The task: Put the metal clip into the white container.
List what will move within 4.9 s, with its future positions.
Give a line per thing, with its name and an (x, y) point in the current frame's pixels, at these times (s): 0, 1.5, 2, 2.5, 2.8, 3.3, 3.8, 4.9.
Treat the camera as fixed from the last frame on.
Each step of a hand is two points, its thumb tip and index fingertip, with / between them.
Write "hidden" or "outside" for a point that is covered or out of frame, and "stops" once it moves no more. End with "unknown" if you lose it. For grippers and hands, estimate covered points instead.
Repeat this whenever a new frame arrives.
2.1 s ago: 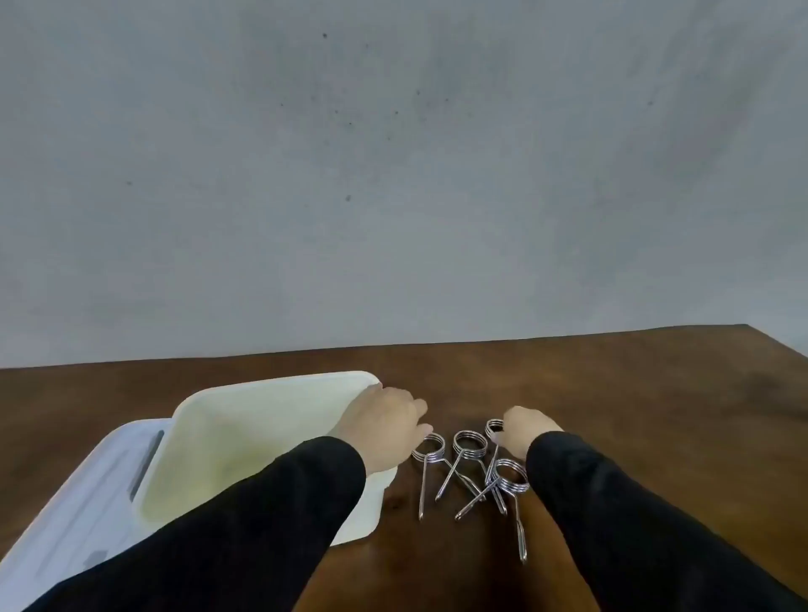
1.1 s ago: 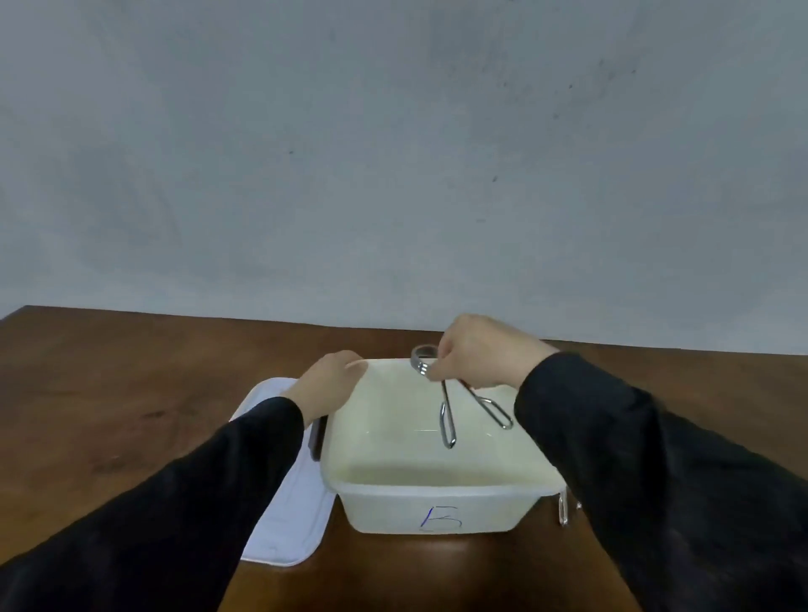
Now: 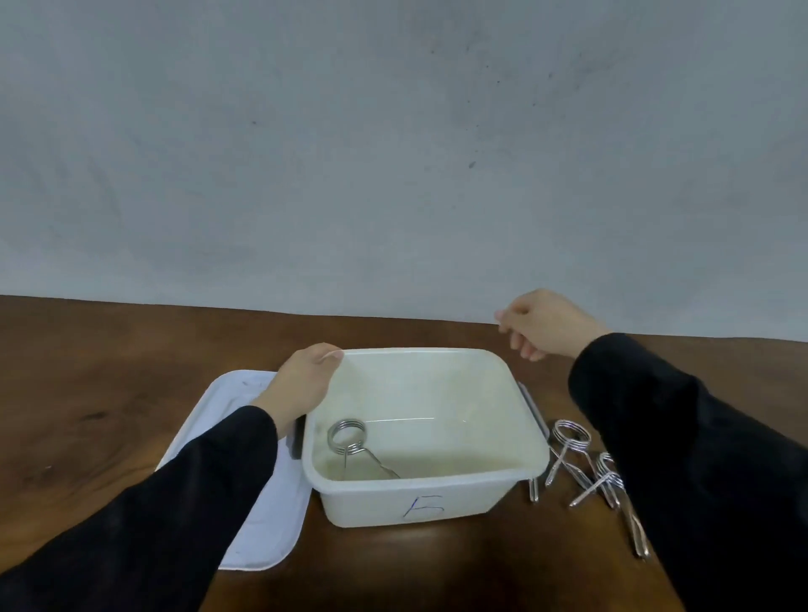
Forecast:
metal spring clip: (571, 448) (574, 348) (347, 424) (346, 432) (353, 437) stops
metal spring clip: (612, 481) (612, 481) (612, 481) (612, 481) (613, 481) (614, 482) (612, 481) (448, 440)
right hand: (500, 313)/(508, 336) (568, 346)/(575, 360) (341, 417)/(356, 416) (338, 432)/(349, 421) (384, 356)/(393, 373) (602, 454)/(631, 476) (604, 464)/(622, 480) (443, 427)/(457, 428)

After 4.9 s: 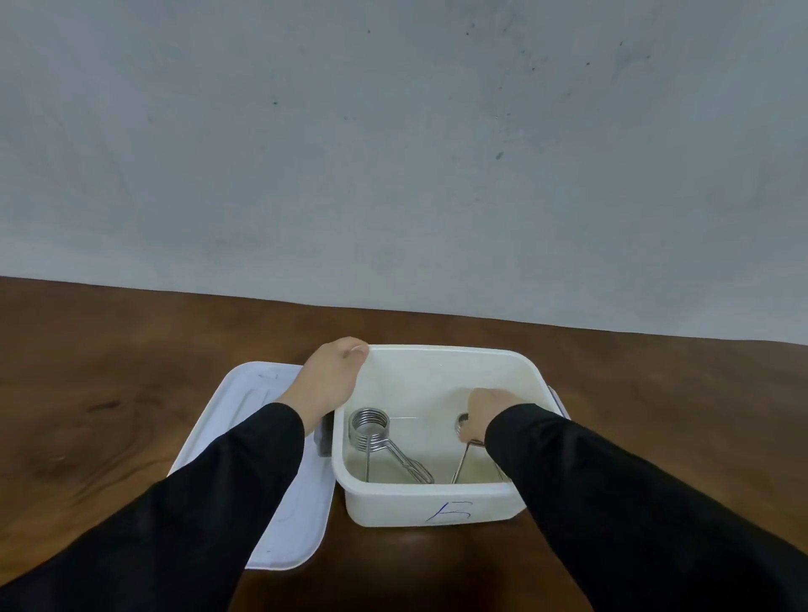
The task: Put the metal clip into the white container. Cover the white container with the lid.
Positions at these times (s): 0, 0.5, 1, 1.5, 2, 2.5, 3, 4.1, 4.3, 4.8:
metal spring clip: (576, 464) (576, 464) (566, 460) (637, 397) (476, 417) (472, 431) (475, 433) (475, 433) (475, 433) hidden
pale lavender plastic lid: (259, 457) (259, 457) (259, 457) (259, 457) (259, 457) (259, 457) (259, 457) (250, 438) (198, 397) (438, 360)
left hand: (360, 344)/(369, 349) (363, 343)/(371, 347) (366, 345)/(374, 351) (363, 344)/(370, 349) (361, 343)/(371, 352) (360, 342)/(371, 348) (360, 343)/(370, 348) (221, 555)/(240, 530) (70, 535)/(84, 501) (292, 305)/(315, 315)
right hand: (467, 425)/(483, 428) (597, 352)/(599, 368) (550, 447)/(556, 446) (624, 390)/(635, 403) (463, 398)/(490, 408) (459, 418)/(478, 412) (464, 388)/(490, 405) (330, 579)/(329, 594) (320, 582)/(304, 573) (588, 383)/(584, 349)

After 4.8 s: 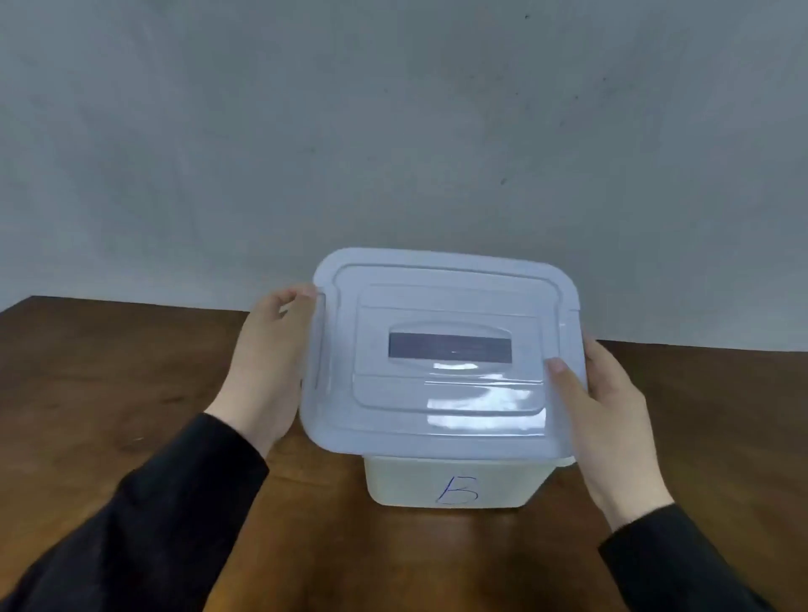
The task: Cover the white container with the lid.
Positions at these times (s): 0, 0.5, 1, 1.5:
pale lavender plastic lid: (444, 353) (448, 409) (445, 417) (441, 419)
left hand: (317, 293)/(335, 304) (380, 363)/(384, 366) (395, 397)/(388, 396) (379, 388)/(368, 367)
right hand: (558, 356)/(551, 326) (548, 395)/(553, 371) (538, 403)/(542, 394) (545, 402)/(551, 363)

